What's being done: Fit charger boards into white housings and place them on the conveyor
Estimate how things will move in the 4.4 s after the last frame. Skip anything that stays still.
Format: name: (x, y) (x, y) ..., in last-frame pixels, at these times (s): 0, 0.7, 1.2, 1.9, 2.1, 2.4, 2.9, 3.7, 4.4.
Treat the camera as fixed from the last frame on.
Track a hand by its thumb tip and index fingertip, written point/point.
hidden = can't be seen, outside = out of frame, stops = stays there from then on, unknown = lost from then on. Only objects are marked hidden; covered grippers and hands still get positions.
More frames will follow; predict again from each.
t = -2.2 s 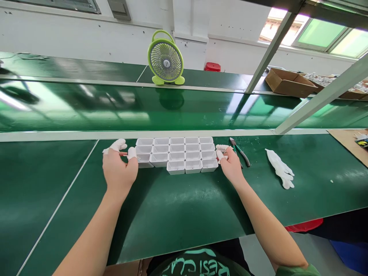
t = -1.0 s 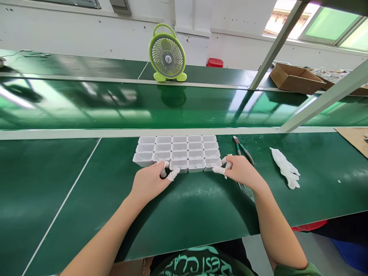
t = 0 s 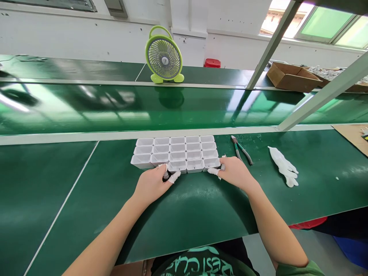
left hand: (176, 173)/(162, 179) (173, 170)/(163, 177) (184, 181)/(186, 168) (185, 179)/(183, 171) (185, 180)/(184, 165) (183, 179)/(182, 161) (184, 181)/(185, 167) stops
right hand: (212, 169)/(226, 172) (212, 170)/(223, 172) (205, 168)/(209, 173) (203, 167)/(209, 176) (204, 168)/(208, 174) (204, 168)/(203, 171) (204, 168)/(204, 173) (207, 169)/(203, 169) (208, 169)/(202, 171)

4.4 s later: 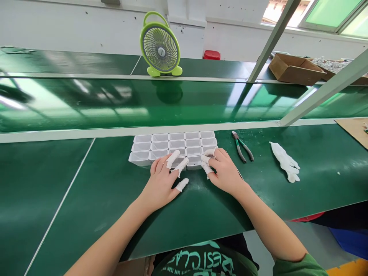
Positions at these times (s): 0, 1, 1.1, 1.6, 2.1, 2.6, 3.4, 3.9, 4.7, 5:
left hand: (183, 178)/(185, 165) (183, 177)/(183, 168) (183, 177)/(182, 168) (178, 171)/(178, 156) (175, 167)/(175, 158) (174, 168)/(175, 158) (177, 170)/(179, 161) (179, 174)/(185, 163) (175, 170)/(176, 156) (180, 174)/(179, 169)
right hand: (209, 165)/(203, 167) (203, 170)/(197, 166) (204, 171)/(198, 168) (206, 166)/(201, 161) (202, 168)/(199, 160) (203, 166)/(199, 161) (209, 160)/(208, 147) (214, 164)/(209, 160) (201, 171)/(196, 160) (198, 176)/(195, 170)

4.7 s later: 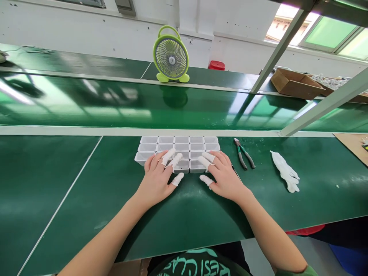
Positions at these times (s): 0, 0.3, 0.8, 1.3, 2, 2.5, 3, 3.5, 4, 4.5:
left hand: (178, 172)/(180, 159) (182, 177)/(182, 172) (184, 180)/(185, 173) (183, 178)/(184, 170) (180, 173)/(176, 155) (186, 183)/(188, 169) (187, 182)/(190, 169) (187, 183)/(190, 170) (176, 172)/(180, 163) (174, 171)/(181, 163)
right hand: (203, 175)/(199, 164) (200, 180)/(197, 174) (200, 177)/(198, 172) (200, 177)/(196, 170) (203, 174)/(200, 170) (207, 176)/(200, 171) (220, 166)/(211, 160) (212, 169)/(210, 163) (216, 169)/(215, 169) (218, 169)/(214, 172)

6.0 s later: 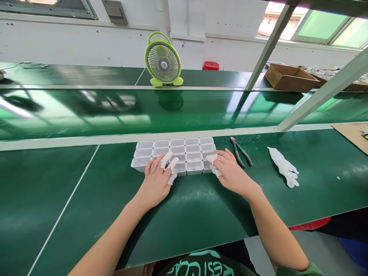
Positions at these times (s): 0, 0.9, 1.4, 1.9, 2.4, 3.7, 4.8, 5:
left hand: (169, 175)/(172, 172) (175, 177)/(170, 178) (178, 177)/(173, 174) (176, 177)/(170, 173) (175, 174)/(170, 171) (179, 174)/(174, 170) stops
right hand: (224, 171)/(213, 172) (220, 173)/(213, 168) (216, 172)/(212, 166) (213, 168)/(209, 153) (210, 169)/(207, 155) (210, 170)/(202, 157) (209, 169)/(202, 160) (209, 169)/(202, 160)

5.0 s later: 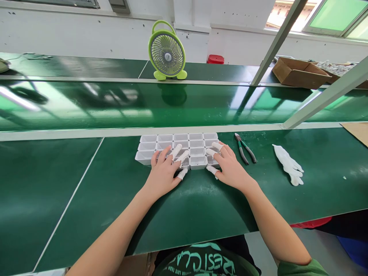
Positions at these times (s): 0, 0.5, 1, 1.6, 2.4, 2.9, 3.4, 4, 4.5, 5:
left hand: (182, 168)/(180, 166) (183, 169)/(183, 163) (183, 169)/(184, 165) (181, 170)/(187, 164) (182, 170)/(188, 164) (183, 169)/(183, 153) (183, 169)/(180, 165) (183, 170)/(181, 158) (182, 169)/(180, 155) (182, 169)/(181, 155)
right hand: (213, 165)/(206, 155) (214, 165)/(206, 156) (213, 166)/(212, 167) (214, 165)/(211, 168) (214, 164)/(212, 168) (211, 164)/(210, 155) (213, 167)/(213, 167) (213, 167)/(213, 166) (211, 166)/(211, 155) (205, 169)/(211, 157)

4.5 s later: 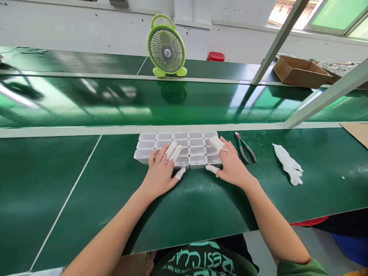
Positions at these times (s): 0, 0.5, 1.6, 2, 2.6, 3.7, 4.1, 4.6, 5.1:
left hand: (182, 167)/(180, 154) (182, 168)/(181, 153) (183, 168)/(181, 151) (183, 168)/(181, 152) (181, 169)/(179, 160) (182, 170)/(179, 162) (181, 169)/(182, 155) stops
right hand: (211, 165)/(211, 154) (205, 168)/(211, 156) (205, 166)/(208, 148) (205, 166)/(208, 146) (207, 164)/(209, 150) (205, 165)/(209, 150) (205, 165)/(210, 155) stops

